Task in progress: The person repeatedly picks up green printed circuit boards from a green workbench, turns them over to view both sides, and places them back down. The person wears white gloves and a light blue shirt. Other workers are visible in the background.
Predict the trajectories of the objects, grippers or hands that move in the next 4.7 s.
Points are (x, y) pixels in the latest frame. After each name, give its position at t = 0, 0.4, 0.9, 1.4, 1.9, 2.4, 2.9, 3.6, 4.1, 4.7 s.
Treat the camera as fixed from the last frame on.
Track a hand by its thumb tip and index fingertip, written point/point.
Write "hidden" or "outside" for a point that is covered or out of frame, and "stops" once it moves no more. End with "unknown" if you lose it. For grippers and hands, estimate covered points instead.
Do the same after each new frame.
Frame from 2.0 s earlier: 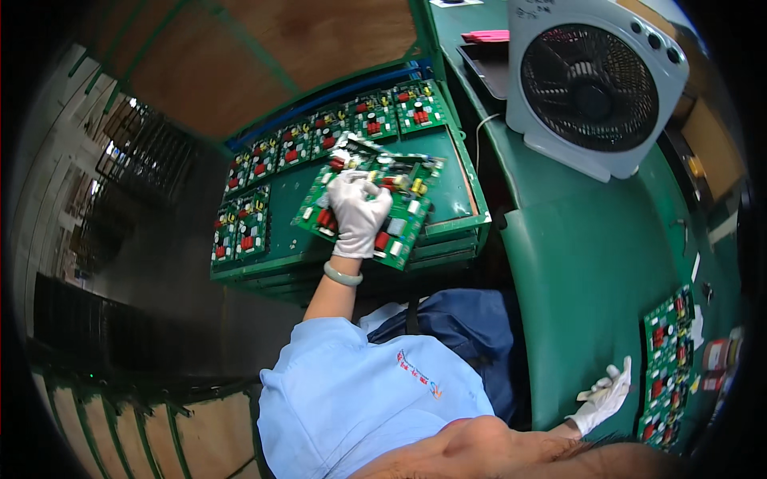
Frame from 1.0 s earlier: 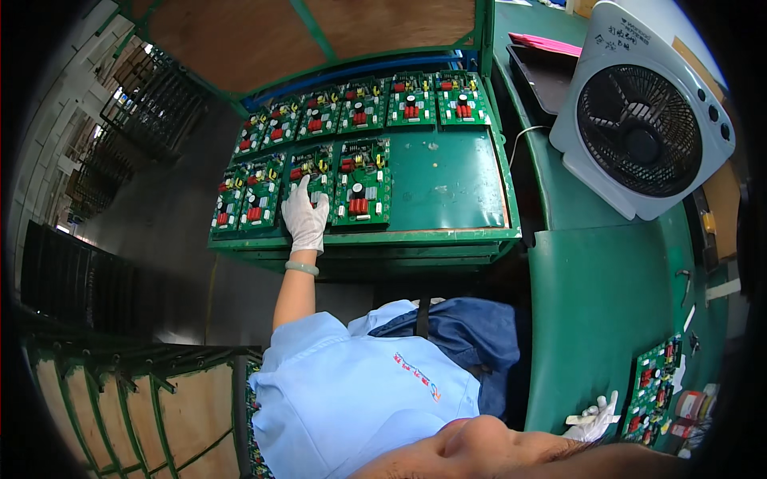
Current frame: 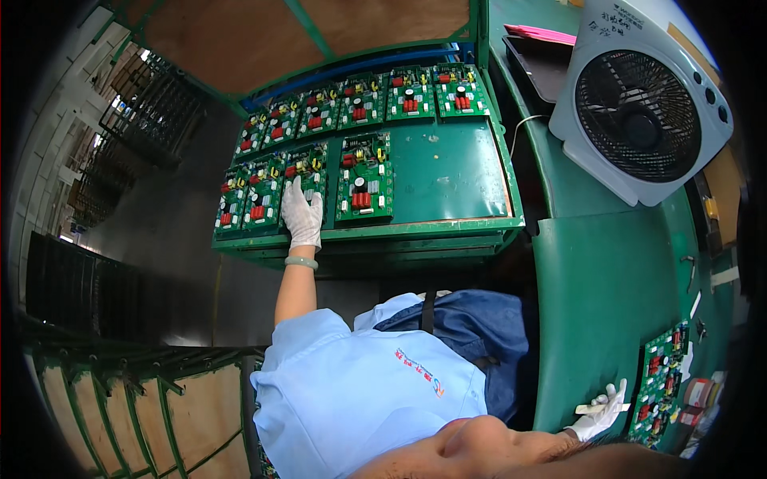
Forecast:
green circuit board with red capacitors: (364, 177) (358, 179) (354, 178) (356, 162) stops
green circuit board with red capacitors: (666, 347) (666, 347) (666, 347) (666, 347) (664, 350) (665, 320) (600, 382) (596, 384) stops
small blade with taped handle: (602, 408) (599, 407) (592, 402) hidden hidden hidden (575, 455) (565, 460) (565, 456) (562, 454)
left hand: (316, 195)/(297, 177) (395, 198)/(378, 167) (379, 205)/(380, 178) (543, 243)/(549, 226) (656, 332)/(661, 333) (657, 280)/(659, 280) (625, 328)/(624, 333) (621, 327)/(620, 332) (620, 319)/(618, 324) (619, 318)/(617, 320)
right hand: (625, 394)/(628, 381) (621, 392)/(624, 380) (618, 386)/(618, 372) (623, 387)/(633, 384) (626, 414)/(631, 401) (610, 449)/(621, 435) (581, 438)/(583, 430) (570, 440)/(573, 435) stops

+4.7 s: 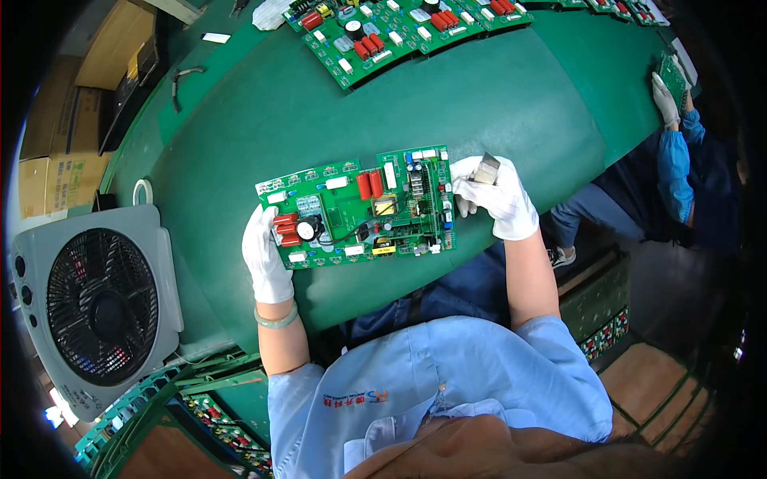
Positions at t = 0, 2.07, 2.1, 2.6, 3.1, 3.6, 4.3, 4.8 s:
green circuit board with red capacitors: (358, 208) (371, 197) (370, 197) (376, 196) (374, 193) (378, 195) (391, 197) (385, 199)
small blade with taped handle: (485, 174) (493, 125) (492, 125) (497, 123) (496, 125) (496, 127) (511, 130) (503, 131)
left hand: (264, 215)/(274, 195) (295, 218)/(301, 198) (297, 220)/(300, 198) (273, 212)/(301, 193) (250, 204)/(306, 182) (258, 204)/(308, 183) (272, 204)/(326, 194) (268, 206)/(322, 196)
right hand: (455, 185)/(442, 179) (467, 142)/(456, 136) (468, 141)/(457, 135) (473, 139)/(461, 131) (473, 138)/(461, 133) (471, 141)/(461, 136) (486, 142)/(474, 130) (477, 143)/(467, 131)

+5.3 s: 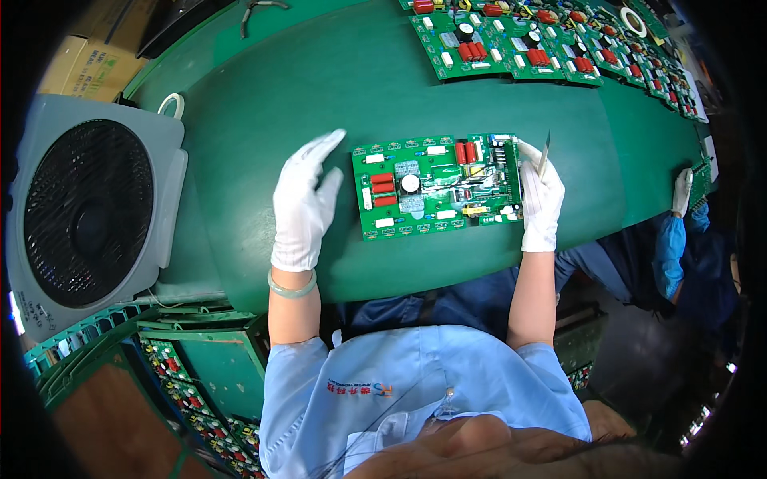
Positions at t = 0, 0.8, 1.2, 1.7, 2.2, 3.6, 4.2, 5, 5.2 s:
green circuit board with red capacitors: (439, 186) (487, 212) (492, 222) (488, 222) (487, 221) (493, 225) stops
small blade with taped handle: (544, 157) (589, 229) (473, 315) (440, 289) (408, 298) (474, 281) (474, 277) stops
left hand: (338, 173)/(339, 143) (425, 248)/(449, 212) (425, 249)/(459, 198) (408, 266)/(467, 207) (414, 257)/(465, 206) (438, 272)/(466, 223) stops
right hand: (524, 164)/(518, 147) (579, 214)/(569, 197) (478, 292)/(473, 261) (463, 283)/(456, 245) (427, 293)/(426, 256) (472, 290)/(483, 266) (474, 287)/(484, 262) (482, 286)/(484, 264) (481, 284)/(485, 261)

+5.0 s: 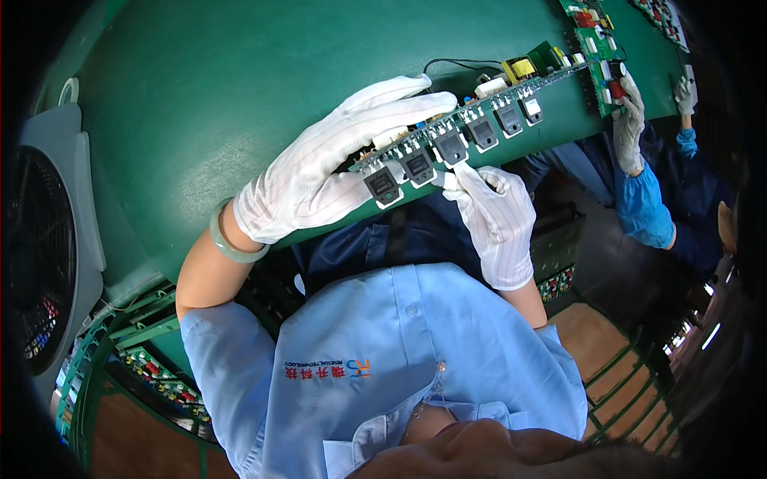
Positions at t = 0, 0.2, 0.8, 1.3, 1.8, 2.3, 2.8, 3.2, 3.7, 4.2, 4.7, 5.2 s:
small blade with taped handle: (451, 182) (448, 178) (453, 180) (455, 180) (454, 179) (455, 178) (457, 179) (457, 179) (456, 178) (457, 174) (490, 226) (454, 187)
left hand: (403, 178)/(438, 103) (401, 181)/(438, 103) (401, 181)/(436, 106) (397, 180)/(435, 107) (400, 178)/(437, 105) (404, 188)/(436, 109) (402, 195)/(436, 111) (401, 200)/(435, 111) (401, 190)/(434, 109) stops
right hand: (462, 193)/(463, 166) (461, 191)/(462, 162) (467, 193)/(468, 167) (469, 191)/(470, 168) (467, 189)/(470, 169) (465, 190)/(468, 168) (468, 191)/(470, 169) (465, 190)/(470, 167) (465, 189)/(468, 162) (468, 189)/(471, 158) (470, 219)/(482, 191) (447, 200)/(458, 172)

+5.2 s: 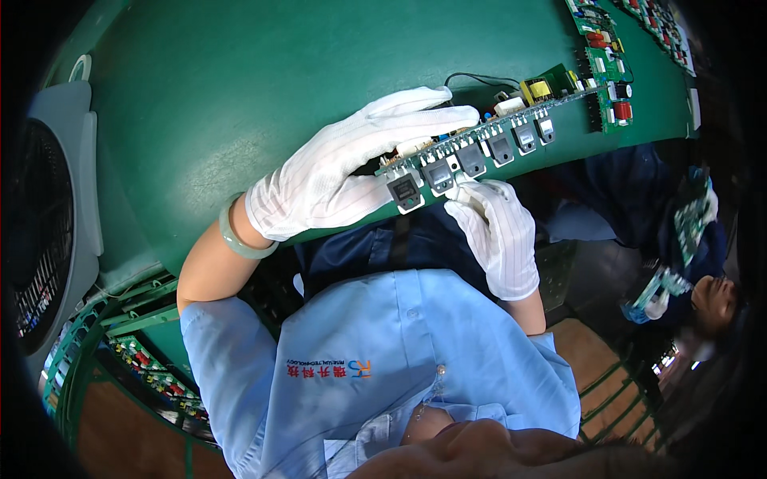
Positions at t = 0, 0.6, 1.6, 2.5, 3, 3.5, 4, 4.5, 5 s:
green circuit board with red capacitors: (489, 131) (477, 129) (462, 151) (430, 92) (427, 90) (433, 90) stops
small blade with taped handle: (463, 195) hidden (488, 200) (491, 173) (488, 170) (489, 173) (489, 173) (521, 173) (487, 170)
left hand: (420, 192)/(458, 125) (401, 184)/(446, 113) (382, 193)/(431, 129) (325, 96)/(348, 93) (325, 98)/(343, 76) (379, 104)/(363, 64) stops
right hand: (455, 208)/(468, 181) (470, 212)/(481, 190) (475, 199)/(486, 186) (474, 179)/(498, 158) (470, 176)/(496, 159) (468, 179)/(492, 166) (470, 178)/(493, 167) (499, 169)/(516, 157) (473, 174)/(494, 161)

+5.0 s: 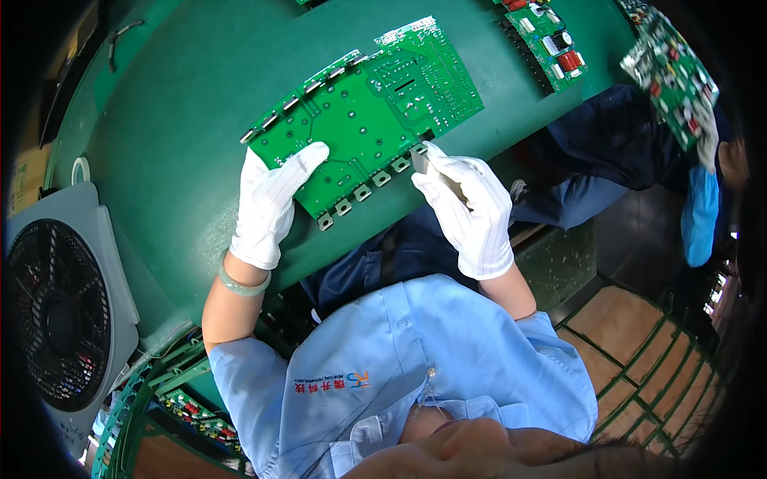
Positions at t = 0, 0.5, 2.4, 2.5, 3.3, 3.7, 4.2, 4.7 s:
green circuit board with red capacitors: (364, 121) (363, 121) (380, 146) (383, 161) (383, 160) (388, 153) (376, 156) (389, 146)
small blade with taped handle: (436, 175) (449, 171) (514, 205) (516, 204) (403, 237) (388, 237) (364, 281) (491, 187)
left hand: (319, 152)/(301, 116) (319, 149)/(300, 114) (339, 197)/(344, 144) (334, 218)/(355, 156) (335, 208)/(364, 150) (336, 201)/(365, 150) (319, 220)/(359, 150) (320, 186)/(340, 137)
right hand: (425, 182)/(438, 165) (432, 176)/(447, 159) (511, 206)/(516, 195) (507, 203)/(514, 180) (406, 249)/(396, 190) (400, 246)/(379, 197) (367, 270)/(333, 240) (478, 186)/(481, 161)

